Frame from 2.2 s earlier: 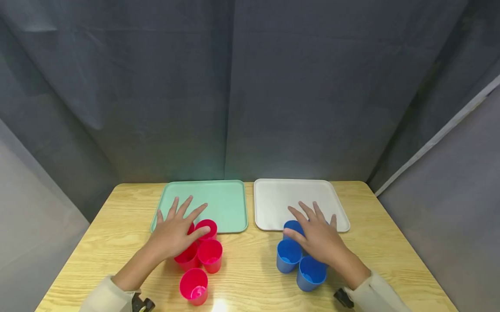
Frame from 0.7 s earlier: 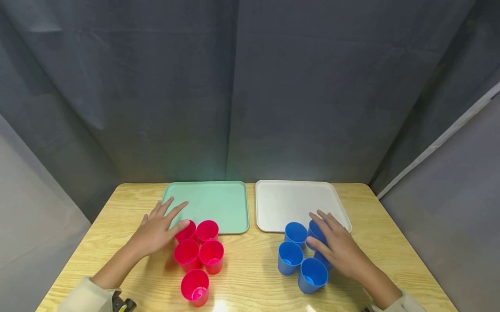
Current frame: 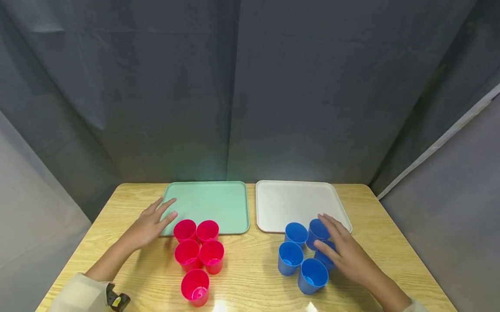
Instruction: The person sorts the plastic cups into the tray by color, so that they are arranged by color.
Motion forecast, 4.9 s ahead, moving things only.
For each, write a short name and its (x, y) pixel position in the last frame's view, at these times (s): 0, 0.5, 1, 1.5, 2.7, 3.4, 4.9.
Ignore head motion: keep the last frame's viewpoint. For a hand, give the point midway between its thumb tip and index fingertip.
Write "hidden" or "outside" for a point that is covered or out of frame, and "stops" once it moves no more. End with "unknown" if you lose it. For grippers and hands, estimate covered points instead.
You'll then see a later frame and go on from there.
blue plastic cup: (325, 257) (325, 257) (325, 257) (325, 257) (325, 257) (326, 255) (342, 246)
left hand: (186, 205) (179, 205) (174, 205) (172, 206) (171, 217) stops
right hand: (321, 225) (326, 227) (331, 229) (332, 232) (334, 245) (331, 249) (350, 236)

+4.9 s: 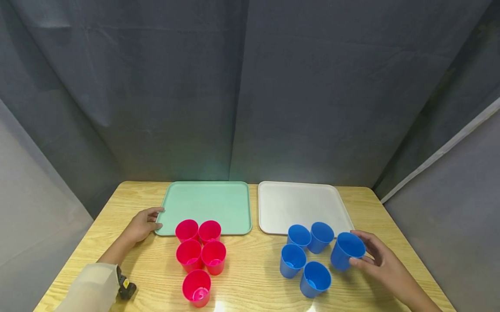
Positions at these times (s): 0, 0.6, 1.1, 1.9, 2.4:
blue plastic cup: (347, 250) (349, 238) (340, 223) (315, 210) (298, 202)
right hand: (353, 239) (356, 227) (347, 213) (325, 201) (308, 195)

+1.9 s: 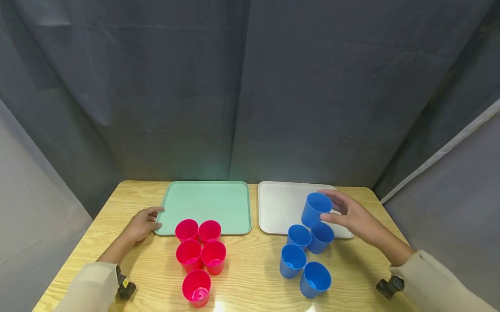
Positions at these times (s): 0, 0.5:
blue plastic cup: (316, 210) (299, 203)
right hand: (325, 202) (308, 195)

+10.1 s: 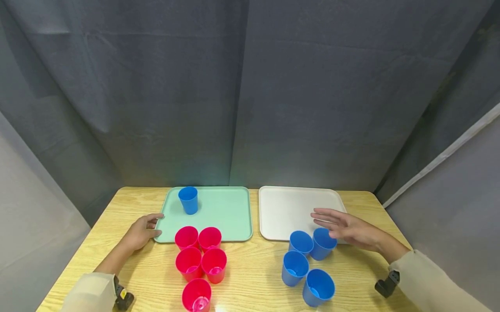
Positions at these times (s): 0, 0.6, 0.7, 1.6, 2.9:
blue plastic cup: (323, 244) (323, 244) (323, 244) (323, 243) (310, 214)
right hand: (326, 219) (326, 233) (325, 234) (325, 236) (312, 208)

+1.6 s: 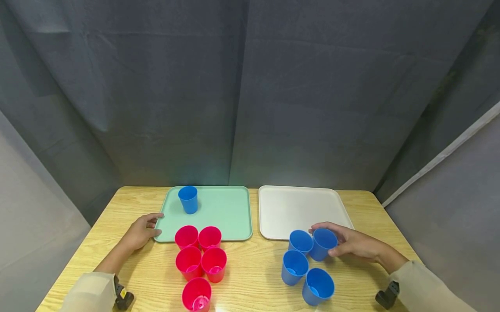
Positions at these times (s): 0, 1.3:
blue plastic cup: (323, 243) (310, 214)
right hand: (324, 236) (311, 208)

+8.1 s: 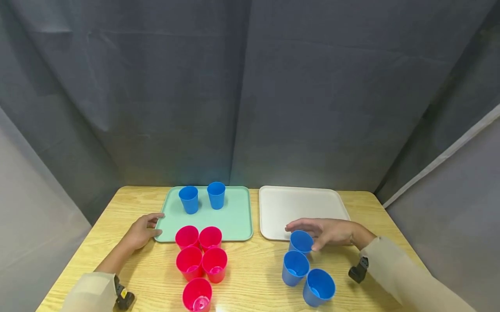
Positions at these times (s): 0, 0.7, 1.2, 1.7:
blue plastic cup: (301, 243) (301, 243) (301, 241) (295, 234)

